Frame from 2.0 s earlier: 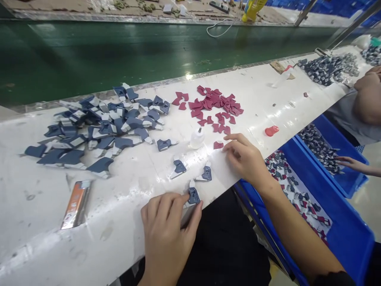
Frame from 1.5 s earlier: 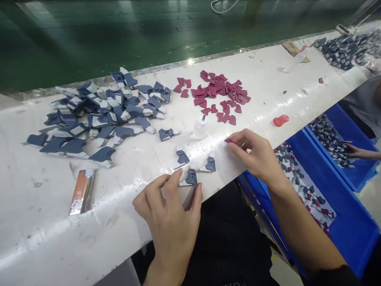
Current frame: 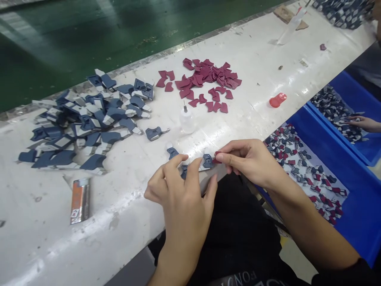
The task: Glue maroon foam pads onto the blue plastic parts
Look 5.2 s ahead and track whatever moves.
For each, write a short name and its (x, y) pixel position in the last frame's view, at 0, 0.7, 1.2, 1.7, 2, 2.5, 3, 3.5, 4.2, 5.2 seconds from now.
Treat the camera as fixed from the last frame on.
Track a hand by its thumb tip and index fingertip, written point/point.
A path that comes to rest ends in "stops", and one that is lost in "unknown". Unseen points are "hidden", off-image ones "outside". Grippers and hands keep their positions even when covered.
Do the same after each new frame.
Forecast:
blue and white plastic part: (207, 161) (208, 160) (215, 162) (233, 172) (235, 177) (237, 182) (230, 180) (234, 175) (239, 172) (244, 177)
maroon foam pad: (217, 156) (208, 160) (217, 166) (237, 181) (240, 185) (243, 188) (236, 184) (242, 180) (244, 177) (249, 183)
left hand: (208, 174)/(201, 162) (207, 169)/(207, 167) (211, 174)/(217, 165) (241, 185)/(237, 196) (238, 187)/(233, 195) (236, 187)/(234, 196) (228, 183)/(226, 194) (237, 178)/(236, 193) (232, 168)/(247, 196) (246, 185)/(239, 200)
right hand: (210, 159)/(215, 160) (200, 161)/(212, 157) (207, 167)/(221, 173) (238, 172)/(246, 191) (239, 182)/(253, 198) (241, 188)/(256, 204) (234, 185)/(250, 200) (240, 179)/(246, 198) (243, 166)/(255, 201) (251, 174)/(255, 198)

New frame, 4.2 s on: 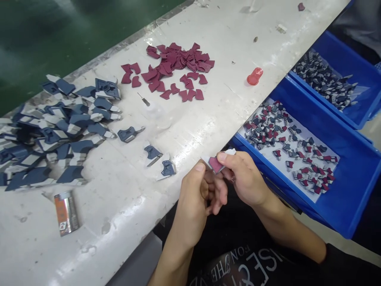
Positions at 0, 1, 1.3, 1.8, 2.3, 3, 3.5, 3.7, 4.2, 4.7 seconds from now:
blue and white plastic part: (221, 159) (228, 163) (229, 166) (231, 166) (255, 149) hidden hidden hidden hidden hidden
blue and white plastic part: (167, 168) (167, 168) (167, 168) (167, 168) (167, 168) (164, 171) (184, 161) stops
maroon foam pad: (215, 164) (224, 169) (226, 170) (231, 175) (249, 153) hidden hidden hidden hidden hidden
maroon foam pad: (199, 95) (199, 95) (199, 95) (199, 95) (199, 95) (199, 95) (201, 101) (204, 113) (193, 140) (184, 158)
left hand: (204, 158)/(226, 181) (224, 171)/(219, 187) (224, 169)/(220, 188) (225, 166)/(222, 189) (228, 172)/(232, 178) (176, 176)/(162, 170) (191, 165)/(183, 163) stops
right hand: (215, 153)/(232, 186) (224, 160)/(233, 183) (226, 165)/(233, 188) (229, 164)/(237, 186) (253, 144)/(250, 160) (223, 104)/(223, 103) (202, 104)/(200, 100) (204, 115)/(202, 110) (192, 145)/(189, 143) (176, 163)/(185, 152)

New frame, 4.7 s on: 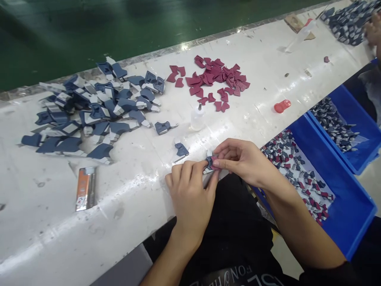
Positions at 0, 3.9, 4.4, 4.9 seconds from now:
blue and white plastic part: (209, 162) hidden hidden (144, 212)
maroon foam pad: (214, 161) hidden hidden (141, 213)

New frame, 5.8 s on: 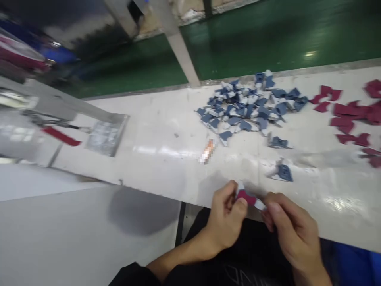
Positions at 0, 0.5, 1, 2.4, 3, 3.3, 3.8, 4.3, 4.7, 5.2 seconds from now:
blue and white plastic part: (249, 198) (244, 199) (245, 196) (261, 203) (258, 207) (257, 205) (260, 204) (255, 202) (256, 203) (262, 197)
maroon foam pad: (246, 198) (244, 201) (246, 199) (260, 203) (257, 206) (257, 203) (260, 206) (254, 201) (256, 201) (261, 198)
left hand: (244, 193)/(235, 205) (247, 199)/(237, 209) (246, 198)/(241, 206) (265, 197)/(264, 210) (261, 199)/(247, 215) (261, 198)/(249, 212) (264, 202)/(258, 214) (257, 196)/(252, 211) (258, 193)/(248, 209) (261, 191)/(254, 206)

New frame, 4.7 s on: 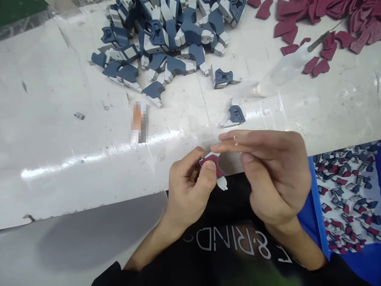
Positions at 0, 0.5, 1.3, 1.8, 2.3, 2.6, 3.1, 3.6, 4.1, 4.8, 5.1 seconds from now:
blue and white plastic part: (214, 168) (217, 159) (246, 172) (226, 156) (236, 160) (251, 164) (253, 166) (253, 166) (254, 167) (262, 165) (261, 164)
maroon foam pad: (213, 167) (216, 160) (249, 176) (226, 160) (237, 164) (250, 170) (250, 171) (250, 174) (251, 174) (258, 172) (258, 170)
left hand: (213, 156)/(207, 179) (213, 152)/(212, 174) (250, 170)/(232, 187) (228, 151)/(224, 170) (233, 157)/(236, 171) (251, 167)/(250, 180) (246, 168)/(247, 184) (242, 166)/(245, 183) (246, 169)/(246, 183) (258, 173)/(252, 181) (255, 170)/(254, 183)
right hand: (242, 156)/(238, 140) (250, 152)/(245, 144) (268, 143)/(252, 145) (313, 136)/(289, 174) (268, 157)/(261, 156) (253, 170)/(257, 165) (254, 173)/(267, 173) (252, 173)/(266, 174) (251, 174)/(266, 175) (262, 165)/(270, 170) (262, 165)/(272, 172)

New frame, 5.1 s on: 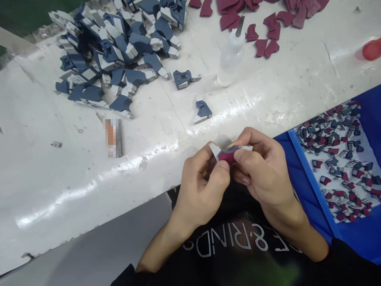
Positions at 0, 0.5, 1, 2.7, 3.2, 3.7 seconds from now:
maroon foam pad: (272, 48) (272, 48) (272, 48) (271, 72) hidden hidden
left hand: (227, 158)/(228, 171) (220, 153)/(221, 175) (244, 163)/(228, 170) (193, 149)/(179, 128) outside outside
right hand: (230, 152)/(240, 156) (239, 146)/(240, 156) (235, 164)/(249, 154) (283, 60)/(300, 33) outside outside

